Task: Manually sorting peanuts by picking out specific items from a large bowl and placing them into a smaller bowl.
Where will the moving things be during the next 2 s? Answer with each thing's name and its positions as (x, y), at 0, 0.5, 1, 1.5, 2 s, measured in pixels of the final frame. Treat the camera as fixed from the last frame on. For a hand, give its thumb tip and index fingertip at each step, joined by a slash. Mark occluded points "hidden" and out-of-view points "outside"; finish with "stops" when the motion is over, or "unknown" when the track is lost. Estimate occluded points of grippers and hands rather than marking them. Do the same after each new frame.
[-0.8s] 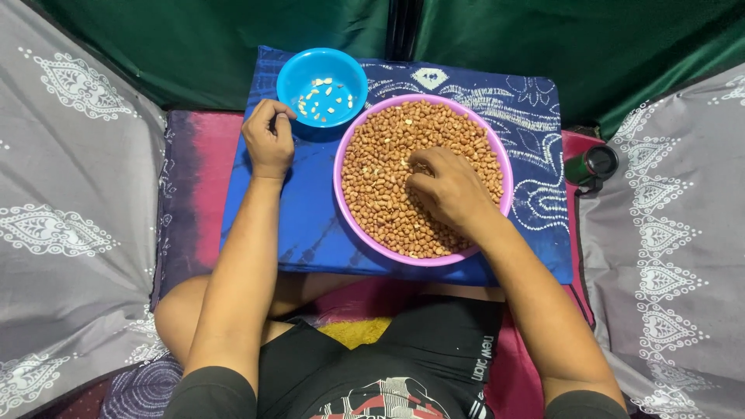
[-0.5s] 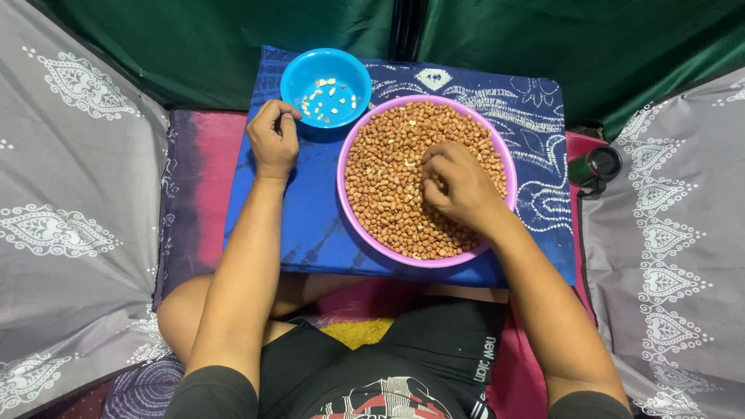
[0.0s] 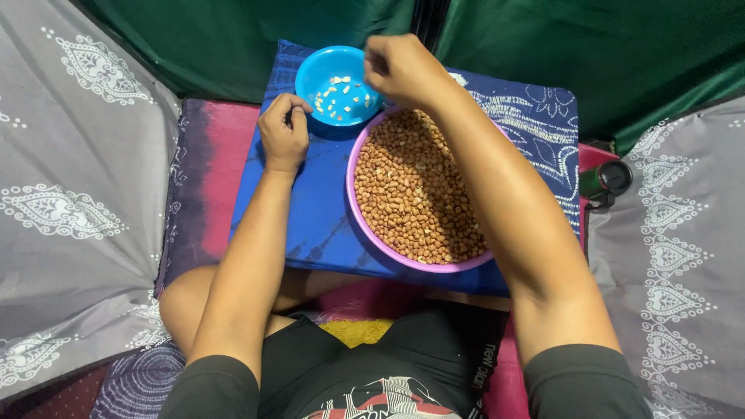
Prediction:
left hand: (297, 112)/(308, 113) (304, 111)/(315, 118) (302, 111)/(315, 118) (304, 113)/(316, 120) (398, 186)/(409, 185)
right hand: (370, 75)/(372, 71) (394, 208)/(389, 199) (420, 188)/(422, 185) (503, 178)/(502, 169) (496, 179)/(494, 173)

